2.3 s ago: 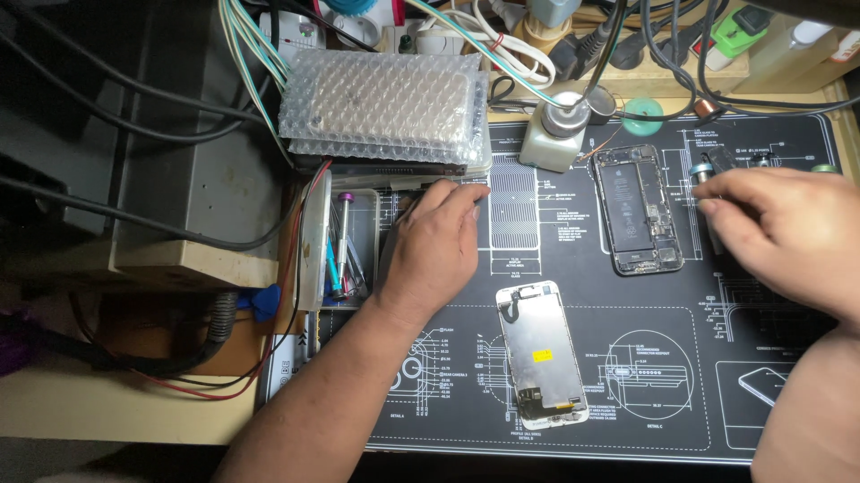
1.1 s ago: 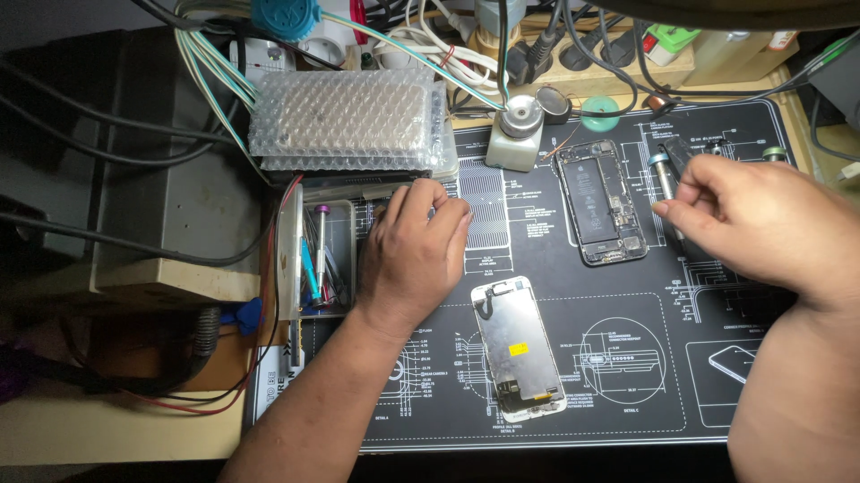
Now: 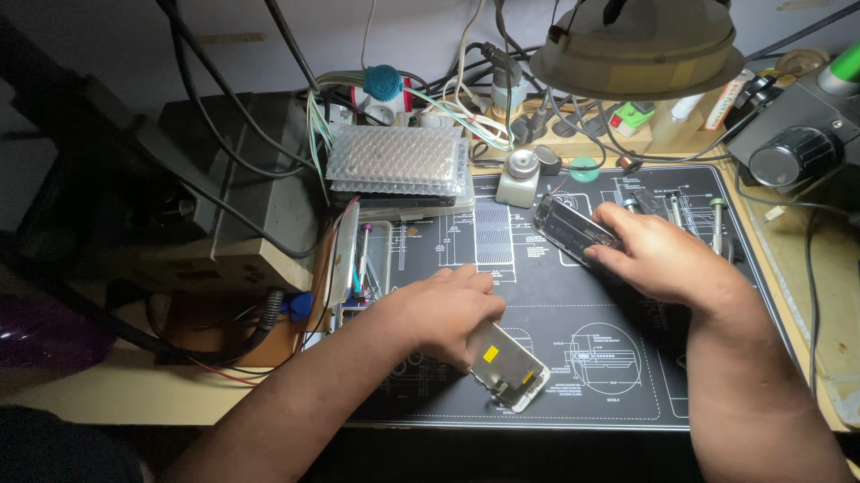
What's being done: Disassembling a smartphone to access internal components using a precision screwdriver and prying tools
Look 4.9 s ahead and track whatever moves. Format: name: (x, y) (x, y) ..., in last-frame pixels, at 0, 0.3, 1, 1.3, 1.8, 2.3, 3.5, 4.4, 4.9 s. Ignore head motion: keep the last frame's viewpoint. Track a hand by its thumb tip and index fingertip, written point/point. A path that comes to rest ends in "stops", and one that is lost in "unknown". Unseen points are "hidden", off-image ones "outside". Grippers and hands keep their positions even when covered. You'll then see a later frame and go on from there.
white phone screen assembly: (501, 361) (483, 365) (499, 231) (522, 227) (487, 211) (504, 228) (513, 228) stops
open phone body with battery: (579, 233) (552, 271) (549, 292) (550, 293) (546, 292) (530, 311) (524, 308) stops
left hand: (473, 360)/(489, 328) (436, 343)/(459, 342) (472, 259)/(474, 243) (493, 234)/(497, 221) (474, 241)/(476, 215) (503, 257)/(498, 258) stops
right hand: (590, 253)/(598, 227) (578, 280)/(572, 266) (569, 300)/(558, 276) (568, 289)/(575, 266) (568, 328)/(565, 267) (540, 341)/(559, 294) (544, 363)/(533, 356) (533, 368)/(521, 352) (518, 366)/(523, 358)

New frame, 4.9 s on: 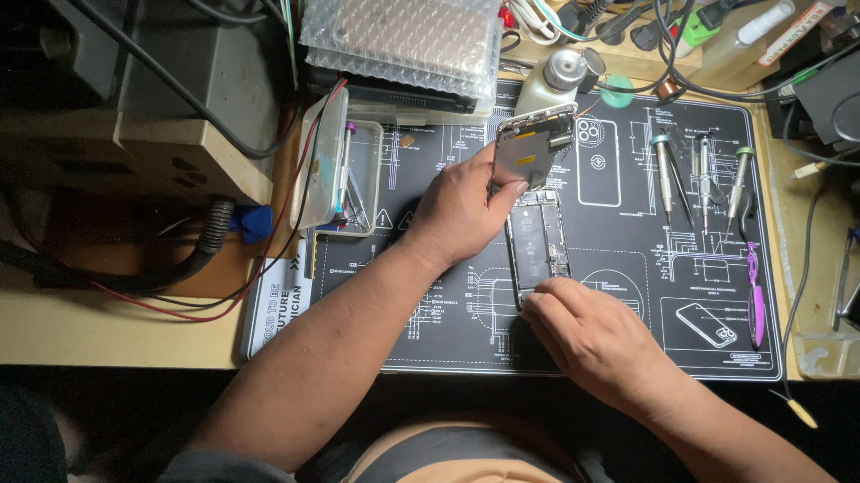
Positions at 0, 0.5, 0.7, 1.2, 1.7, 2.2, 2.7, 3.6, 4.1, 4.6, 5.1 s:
left hand: (518, 187)/(512, 184) (517, 187)/(511, 179) (520, 185)/(517, 182) (519, 186)/(518, 183) (517, 189)/(520, 158) (519, 184)/(519, 182) (520, 186)/(518, 181) (519, 185)/(517, 182) (518, 184)/(516, 182) (516, 188)/(517, 165) (516, 188)/(516, 167)
right hand: (530, 316)/(535, 307) (535, 316)/(538, 305) (545, 310)/(540, 296) (558, 307)/(551, 301) (570, 286)/(557, 280) (572, 285)/(557, 281) (562, 277)/(555, 278) (553, 295)/(546, 289) (541, 311)/(532, 310) (572, 299)/(562, 276) (556, 305)/(534, 308)

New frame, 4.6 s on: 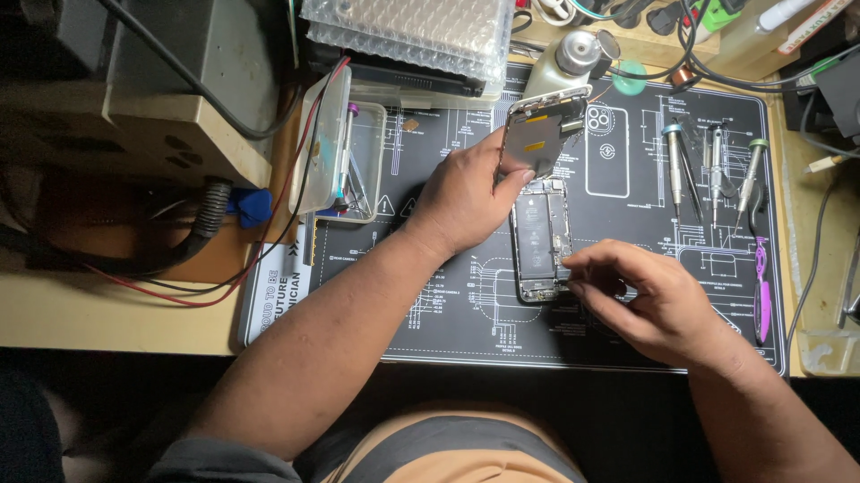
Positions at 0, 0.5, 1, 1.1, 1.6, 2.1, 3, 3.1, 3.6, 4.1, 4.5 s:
left hand: (523, 176)/(525, 152) (523, 176)/(524, 154) (523, 176)/(524, 155) (523, 176)/(525, 151) (527, 172)/(527, 168) (525, 173)/(525, 164) (522, 176)/(523, 152) (522, 176)/(522, 156) (523, 176)/(525, 155) (523, 176)/(522, 162) (524, 176)/(517, 169)
right hand: (578, 291)/(568, 267) (562, 297)/(539, 299) (542, 298)/(519, 286) (540, 297)/(509, 278) (538, 292)/(540, 283) (544, 299)/(542, 295) (527, 313)/(528, 296) (523, 310)/(528, 297) (537, 324)/(539, 302) (538, 316)/(526, 295) (533, 312)/(539, 293)

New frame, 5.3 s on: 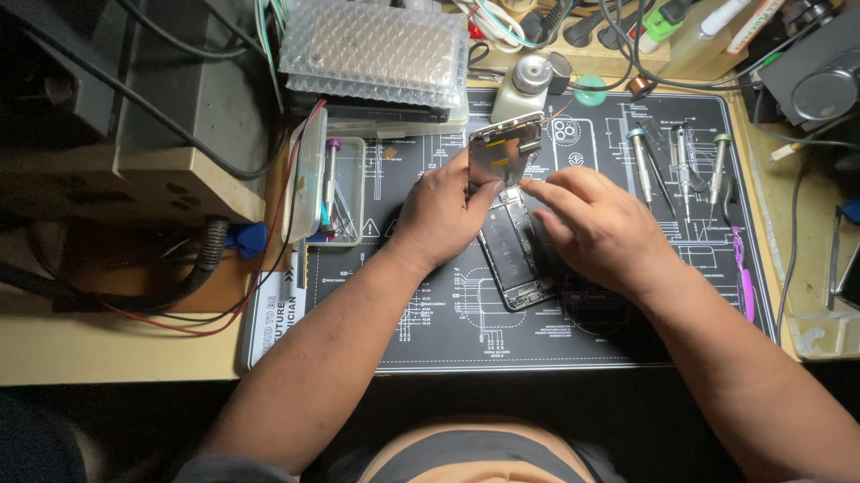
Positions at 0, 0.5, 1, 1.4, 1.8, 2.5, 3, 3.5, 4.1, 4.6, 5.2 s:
right hand: (541, 206)/(530, 185) (530, 198)/(529, 197) (522, 207)/(523, 202) (529, 210)/(521, 205) (533, 219)/(518, 210) (520, 218)/(514, 205) (523, 215)/(519, 208) (527, 215)/(517, 206) (529, 215)/(515, 206) (521, 218)/(510, 208) (520, 221)/(508, 206)

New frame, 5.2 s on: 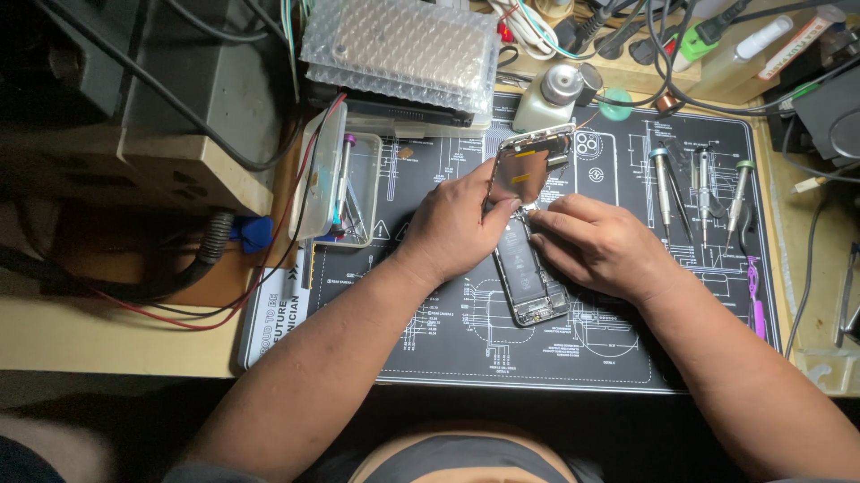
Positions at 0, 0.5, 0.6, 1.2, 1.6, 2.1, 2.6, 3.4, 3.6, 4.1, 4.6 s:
white phone screen assembly: (528, 168) (538, 175) (555, 178) (566, 186) (576, 199) (549, 169) (580, 205) (571, 204) (571, 204) (569, 203) (573, 224)
open phone body with battery: (525, 266) (527, 263) (527, 255) (535, 260) (549, 255) stops
left hand: (512, 202)/(508, 198) (509, 201)/(502, 205) (517, 204)/(512, 205) (523, 203)/(533, 196) (529, 209)/(544, 181) (519, 199)/(520, 180) (537, 199)/(553, 182) (533, 197)/(551, 179) (533, 197)/(551, 179) (532, 199)/(551, 178) (517, 239)/(535, 220)
right hand: (538, 237)/(527, 220) (531, 260)/(560, 221) (509, 283)/(553, 233) (549, 303)/(563, 259) (590, 297)/(585, 261) (569, 288)/(557, 240) (604, 248)/(616, 242) (602, 236)/(599, 220) (598, 230)/(588, 221) (583, 249)/(576, 237) (623, 256)/(613, 246)

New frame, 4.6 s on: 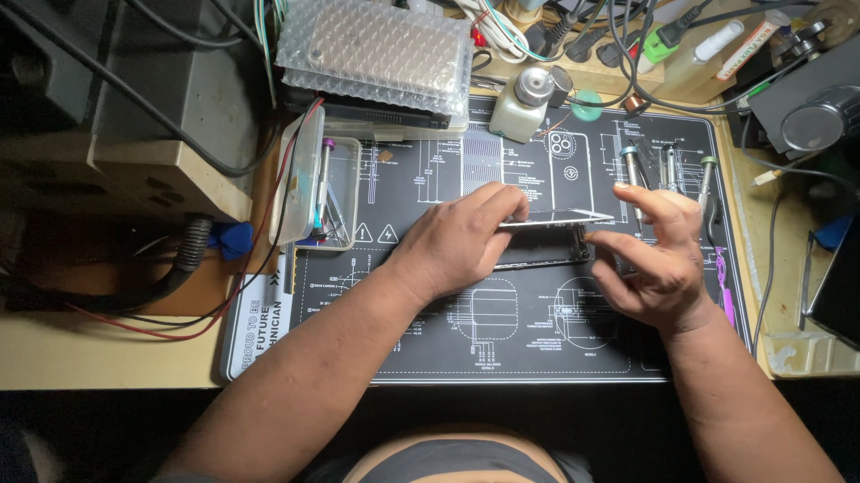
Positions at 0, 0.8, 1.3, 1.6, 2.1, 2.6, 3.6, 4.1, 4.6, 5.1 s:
white phone screen assembly: (551, 221) (537, 240) (536, 241) (537, 241) (533, 242) (536, 243) (538, 245) (546, 244) (552, 240) (547, 232)
open phone body with battery: (531, 248) (537, 246) (536, 246) (537, 245) (533, 247) (535, 247) (537, 248) (546, 233) (551, 234) (545, 227)
left hand: (498, 238)/(515, 218) (497, 282)/(515, 182) (492, 281)/(513, 183) (479, 272)/(511, 187) (481, 279)/(500, 193) (499, 283)/(501, 214) (507, 269)/(516, 212) (504, 253)/(522, 243) (530, 246)/(538, 239) (523, 238)/(533, 228)
right hand: (600, 251)/(590, 241) (566, 272)/(562, 220) (566, 274)/(530, 222) (569, 275)/(531, 231) (561, 276)/(523, 232) (553, 278)/(513, 235) (560, 265)/(538, 196) (598, 248)/(570, 230) (585, 242)/(573, 228) (578, 236)/(569, 224)

